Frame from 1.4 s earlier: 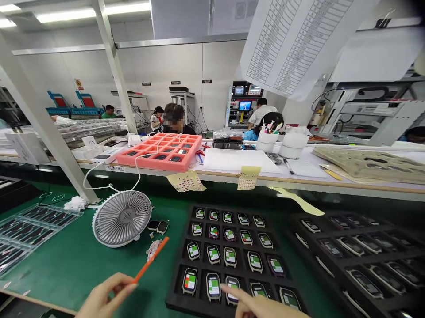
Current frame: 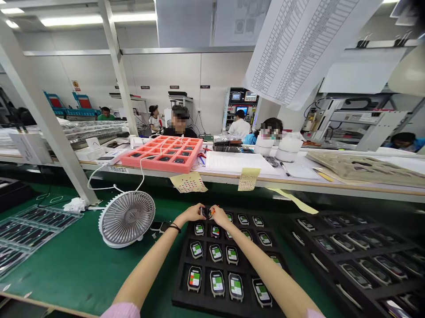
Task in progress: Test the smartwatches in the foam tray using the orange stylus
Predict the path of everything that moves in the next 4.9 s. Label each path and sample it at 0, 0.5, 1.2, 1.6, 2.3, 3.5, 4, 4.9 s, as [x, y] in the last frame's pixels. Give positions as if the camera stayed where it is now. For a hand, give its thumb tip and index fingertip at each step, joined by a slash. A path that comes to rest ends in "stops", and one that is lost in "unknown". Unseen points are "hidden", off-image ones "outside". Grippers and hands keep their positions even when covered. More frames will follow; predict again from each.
orange stylus: [212, 212] [240, 215] [248, 222] stops
square smartwatch body: [204, 212] [219, 211] [219, 218] [219, 218] [220, 218] [219, 217] [219, 220] [219, 222]
square smartwatch body: [211, 214] [231, 214] [235, 222] [235, 223] [236, 223] [235, 220] [237, 224] [239, 225]
left hand: [205, 220]/[204, 209] [222, 213]/[218, 206] [222, 216]/[218, 212] [223, 217]/[219, 214] [219, 214]/[219, 213] [220, 215]/[218, 212] [218, 214]/[218, 215] [221, 215]/[219, 217]
right hand: [211, 210]/[209, 211] [232, 214]/[230, 208] [238, 221]/[234, 215] [238, 221]/[234, 217] [237, 221]/[234, 218] [236, 223]/[233, 215] [240, 218]/[235, 218] [239, 219]/[236, 219]

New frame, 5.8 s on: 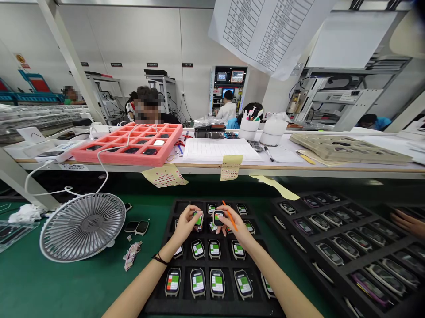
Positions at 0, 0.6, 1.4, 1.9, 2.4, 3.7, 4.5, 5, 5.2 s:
orange stylus: [230, 216] [231, 215] [231, 214] [230, 216] [229, 216] [229, 216] [221, 222] [225, 226] [224, 225]
square smartwatch body: [199, 219] [202, 213] [200, 214] [199, 214] [199, 214] [199, 214] [205, 228] stops
square smartwatch body: [218, 217] [219, 218] [222, 218] [221, 217] [220, 216] [219, 216] [211, 224] stops
left hand: [202, 212]/[199, 213] [200, 211]/[202, 205] [199, 210]/[200, 207] [198, 210]/[200, 207] [199, 210]/[200, 207] [199, 210]/[200, 207] [210, 231]/[213, 217] [211, 233]/[213, 216] [211, 234]/[213, 217]
right hand: [219, 215]/[217, 211] [222, 212]/[218, 211] [220, 212]/[219, 212] [217, 216]/[218, 211] [215, 219]/[217, 211] [218, 217]/[216, 209] [211, 224]/[208, 213] [214, 228]/[208, 221] [213, 229]/[208, 222]

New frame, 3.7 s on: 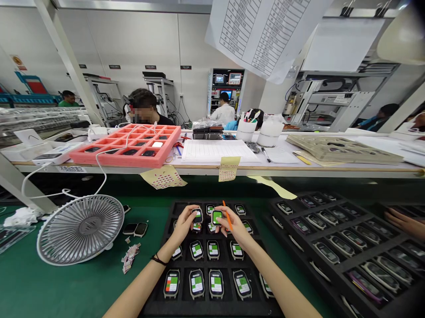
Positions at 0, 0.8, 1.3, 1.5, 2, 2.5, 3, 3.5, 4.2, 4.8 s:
orange stylus: [228, 216] [219, 223] [224, 227] [223, 226] [222, 229] [240, 227] [240, 227] stops
square smartwatch body: [197, 216] [203, 229] [204, 229] [205, 229] [205, 232] [204, 225] stops
square smartwatch body: [217, 216] [210, 225] [211, 227] [211, 227] [212, 229] [209, 222] [209, 223] [210, 224] stops
left hand: [197, 211]/[199, 208] [208, 232]/[212, 218] [209, 233]/[212, 217] [210, 235]/[212, 218] [206, 237]/[215, 221] [204, 231]/[208, 214] stops
right hand: [217, 217]/[215, 210] [210, 225]/[206, 214] [212, 228]/[206, 222] [212, 230]/[207, 223] [209, 233]/[205, 220] [236, 217]/[221, 228] [234, 217]/[220, 229] [236, 217]/[221, 230] [235, 217]/[221, 232] [231, 220]/[217, 234]

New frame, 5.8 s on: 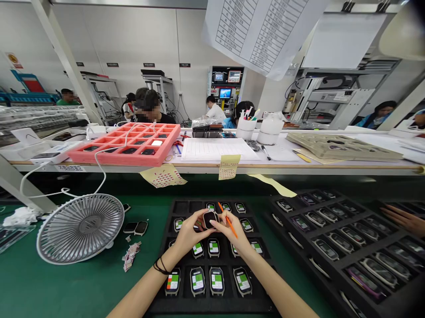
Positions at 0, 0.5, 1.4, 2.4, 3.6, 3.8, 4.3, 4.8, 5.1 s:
orange stylus: [228, 221] [231, 218] [220, 197] [222, 203] [226, 210] stops
square smartwatch body: [203, 222] [200, 211] [181, 207] stops
square smartwatch body: [211, 219] [216, 221] [196, 206] hidden hidden hidden hidden hidden hidden
square smartwatch body: [211, 207] [211, 207] [211, 207] [212, 207] [205, 215] stops
square smartwatch body: [226, 207] [226, 207] hidden hidden [217, 212] stops
left hand: [213, 229]/[209, 211] [205, 220]/[199, 206] [184, 207]/[188, 201] [211, 201]/[210, 202] [207, 213]/[207, 207] [207, 215]/[207, 207] [205, 211]/[206, 207] stops
right hand: [213, 221]/[226, 224] [218, 217]/[228, 222] [213, 198]/[216, 201] [219, 200]/[220, 203] [219, 211]/[216, 206] stops

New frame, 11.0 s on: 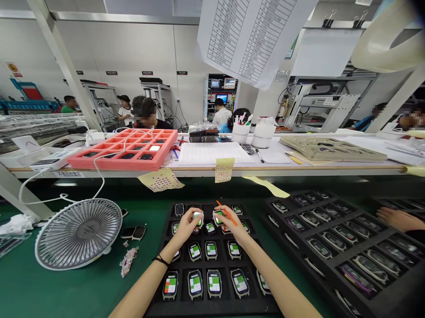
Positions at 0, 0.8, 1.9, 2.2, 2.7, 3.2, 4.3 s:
orange stylus: [226, 213] [226, 212] [218, 220] [218, 219] [224, 223] [221, 222] [233, 218]
square smartwatch body: [198, 218] [201, 214] [205, 222] [203, 225] [205, 225] [205, 226] [203, 220]
square smartwatch body: [218, 216] [215, 214] [210, 220] [210, 220] [212, 223] [212, 222] [207, 217]
left hand: [203, 214]/[202, 214] [203, 216]/[202, 205] [209, 230]/[209, 215] [207, 228]/[209, 215] [208, 229]/[210, 215] [207, 229]/[212, 215] [203, 226]/[205, 210]
right hand: [215, 214]/[215, 211] [217, 213]/[214, 208] [209, 219]/[205, 212] [208, 225]/[204, 211] [213, 223]/[205, 218] [210, 228]/[206, 216] [231, 207]/[219, 220]

